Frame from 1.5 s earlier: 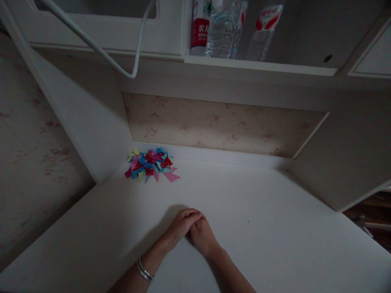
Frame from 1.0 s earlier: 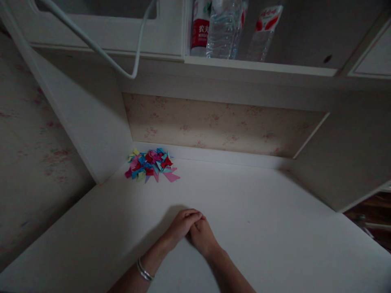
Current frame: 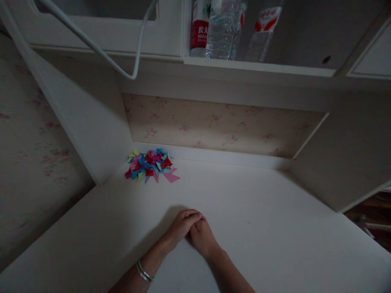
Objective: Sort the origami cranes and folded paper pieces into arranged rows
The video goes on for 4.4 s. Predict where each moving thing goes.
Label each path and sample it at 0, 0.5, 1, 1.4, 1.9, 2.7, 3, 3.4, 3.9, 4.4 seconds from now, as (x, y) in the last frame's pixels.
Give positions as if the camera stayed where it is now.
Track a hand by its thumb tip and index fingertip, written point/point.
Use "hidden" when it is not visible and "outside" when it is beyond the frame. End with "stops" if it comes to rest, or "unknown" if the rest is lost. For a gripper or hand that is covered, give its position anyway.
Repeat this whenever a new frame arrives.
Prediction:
left hand: (201, 216)/(207, 218) (201, 216)/(206, 219) (201, 215)/(207, 218) (201, 215)/(206, 219) (198, 210)/(201, 214) (167, 169)/(169, 168) (163, 169)/(168, 169) (167, 173)/(167, 171) (186, 203)/(183, 198) (187, 206)/(188, 207)
right hand: (189, 221)/(180, 226) (190, 222)/(181, 226) (190, 222)/(181, 225) (189, 222)/(181, 227) (188, 220)/(183, 232) (189, 208)/(186, 225) (189, 208)/(186, 225) (192, 204)/(188, 221) (195, 203)/(190, 204) (197, 202)/(196, 201)

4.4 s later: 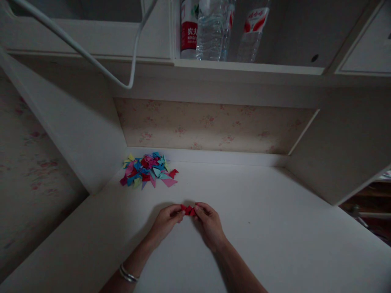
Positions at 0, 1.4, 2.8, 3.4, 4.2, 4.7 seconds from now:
red origami crane: (188, 210) (189, 204) (189, 204) (189, 204) (189, 205) (214, 175)
right hand: (196, 207)/(194, 205) (197, 206)/(194, 211) (197, 206)/(194, 209) (199, 205)/(195, 209) (196, 206)/(194, 205) (218, 177)/(216, 179)

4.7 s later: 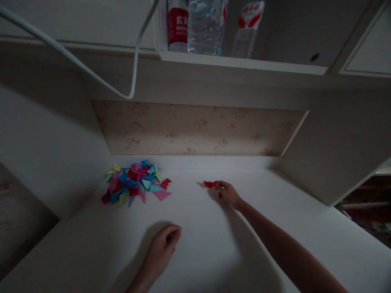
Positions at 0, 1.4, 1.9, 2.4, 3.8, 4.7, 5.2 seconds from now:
red origami crane: (211, 184) (221, 170) stops
red origami crane: (165, 183) (165, 183) (165, 183) (165, 183) (169, 181) (195, 222) (196, 224)
left hand: (183, 230)/(183, 233) (181, 233)/(185, 236) (180, 238)/(185, 239) (180, 237)/(184, 238) (170, 189)/(173, 188) (188, 224)/(189, 225) (189, 224)/(190, 228)

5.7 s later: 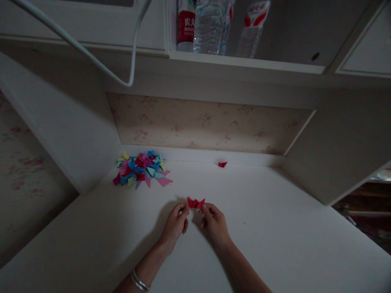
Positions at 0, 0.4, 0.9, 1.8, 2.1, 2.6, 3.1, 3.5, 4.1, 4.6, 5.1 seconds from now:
red origami crane: (196, 203) (196, 204) (196, 205) (196, 207) (200, 201) (225, 163) hidden hidden hidden (222, 164) (222, 164)
left hand: (190, 206)/(190, 208) (191, 207)/(192, 211) (191, 208)/(192, 213) (194, 210)/(193, 212) (196, 203)/(195, 205) (229, 168)/(229, 170) (230, 164)/(229, 165) (230, 163)/(228, 165) (232, 165)/(231, 166) (192, 190)/(187, 197) (186, 215)/(185, 219)
right hand: (204, 204)/(200, 210) (204, 204)/(199, 208) (204, 204)/(200, 208) (205, 204)/(201, 209) (210, 201)/(204, 205) (202, 207)/(197, 213) (199, 205)/(193, 204) (197, 209)/(192, 208) (199, 208)/(194, 214) (198, 210)/(193, 216) (194, 212)/(191, 217)

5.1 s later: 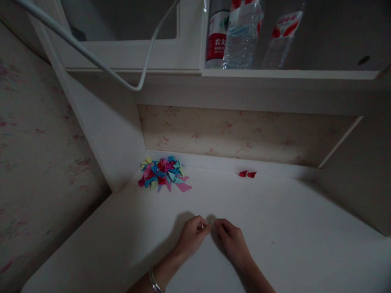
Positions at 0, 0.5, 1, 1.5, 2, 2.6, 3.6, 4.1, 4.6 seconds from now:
light blue origami crane: hidden hidden hidden hidden hidden hidden (217, 207) (213, 214) (210, 216)
left hand: (209, 224)/(207, 228) (208, 224)/(206, 229) (208, 222)/(206, 228) (206, 220)/(205, 224) (201, 215)/(201, 218) (199, 211)/(203, 214) (204, 211)/(204, 217) (205, 215)/(205, 216) (206, 215)/(205, 214)
right hand: (217, 222)/(213, 227) (215, 224)/(211, 228) (215, 227)/(210, 231) (215, 218)/(211, 222) (174, 172)/(173, 170) (171, 171)/(173, 168) (221, 207)/(224, 207) (218, 220)/(216, 215) (217, 220)/(214, 216)

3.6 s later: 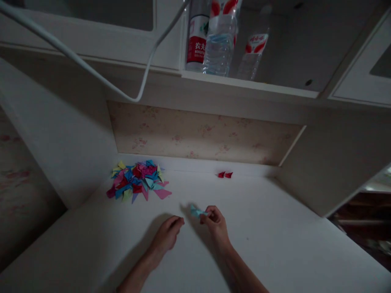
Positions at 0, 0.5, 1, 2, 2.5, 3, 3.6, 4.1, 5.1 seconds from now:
light blue origami crane: (197, 212) (194, 221) (191, 224) (188, 219) (190, 220) (190, 218) (190, 217) (194, 214) (221, 177)
left hand: (185, 219)/(185, 225) (186, 223)/(186, 224) (187, 223)/(186, 221) (183, 219)/(183, 221) (185, 220)/(184, 224) (185, 220)/(185, 222) (184, 220)/(184, 226) (186, 221)/(185, 225) (189, 224)/(190, 231)
right hand: (201, 213)/(205, 212) (199, 226)/(196, 222) (198, 227)/(195, 223) (199, 221)/(194, 218) (199, 220)/(195, 214) (197, 222)/(194, 220) (198, 220)/(194, 221) (202, 213)/(198, 215) (226, 178)/(225, 178)

